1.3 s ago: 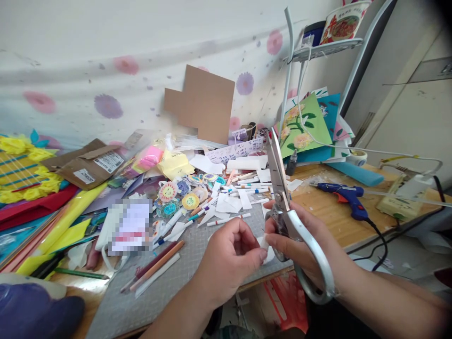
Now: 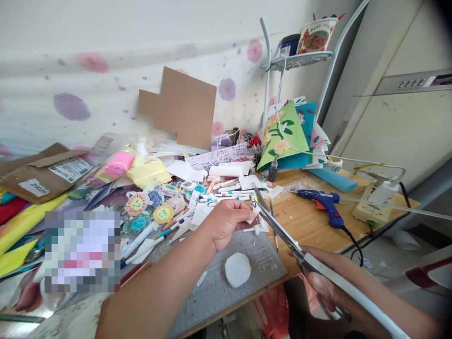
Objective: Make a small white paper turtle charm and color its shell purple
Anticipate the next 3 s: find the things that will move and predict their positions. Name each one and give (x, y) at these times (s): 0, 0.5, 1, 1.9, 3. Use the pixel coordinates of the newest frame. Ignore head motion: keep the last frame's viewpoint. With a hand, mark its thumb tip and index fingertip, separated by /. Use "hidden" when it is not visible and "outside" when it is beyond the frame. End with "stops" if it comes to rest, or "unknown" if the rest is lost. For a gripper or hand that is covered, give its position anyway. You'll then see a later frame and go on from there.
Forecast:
large silver scissors: (304, 258) (288, 254) (270, 219) (239, 225) (239, 225)
round white paper shell: (237, 269) (237, 269) (237, 269) hidden (164, 286)
tiny folded white paper piece: (255, 214) (247, 214) (207, 230) (175, 239) (162, 264)
left hand: (260, 215)/(252, 215) (254, 214)/(246, 215) (210, 224)/(207, 230) (176, 232)/(173, 236) (161, 261)/(161, 267)
right hand: (307, 277)/(290, 274) (292, 271)/(291, 283) (280, 227)/(271, 217) unknown

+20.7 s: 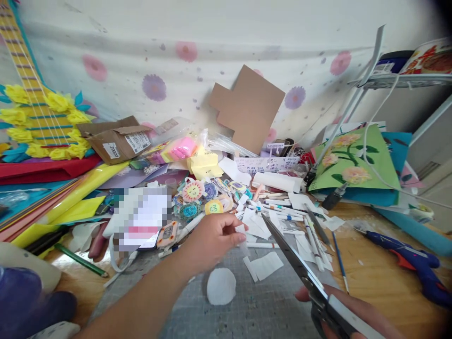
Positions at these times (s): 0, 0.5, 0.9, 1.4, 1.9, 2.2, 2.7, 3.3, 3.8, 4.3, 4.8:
large silver scissors: hidden hidden hidden (315, 250) (329, 257) stops
long white paper strip: (240, 229) (280, 242) (270, 241) (251, 303) (266, 320) (263, 311) (256, 309) (243, 280) (241, 275) (264, 247) hidden
short white paper scrap: hidden hidden hidden hidden hidden hidden hidden hidden (233, 233) (233, 233) (248, 247)
left hand: (244, 234)/(241, 237) (295, 264)/(294, 231) (293, 251)/(286, 255) (278, 331)/(274, 328) outside/(273, 336) outside outside (209, 306)/(215, 311) (222, 297)/(222, 313) (216, 233)/(227, 233) (244, 234)/(251, 238)

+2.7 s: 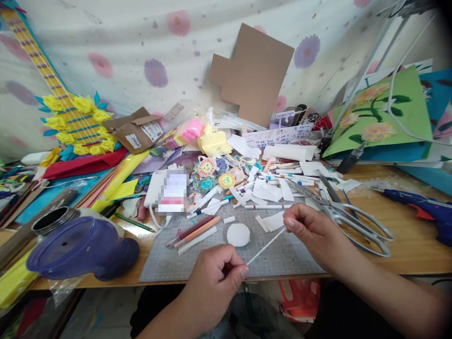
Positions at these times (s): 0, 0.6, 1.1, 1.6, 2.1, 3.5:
long white paper strip: (266, 247) (254, 228) (253, 226) (274, 207) hidden hidden
short white paper scrap: hidden hidden (244, 196) (244, 196) (257, 205) (273, 201)
left hand: (247, 265)/(239, 281) (228, 243)/(233, 247) (237, 239)/(239, 249) (230, 198)/(239, 199) (253, 195)/(260, 198) (273, 200)/(271, 210)
right hand: (283, 218)/(289, 228) (270, 228)/(277, 232) (264, 235)/(265, 236) (299, 193)/(292, 185) (285, 204)/(276, 207) (273, 201)/(279, 206)

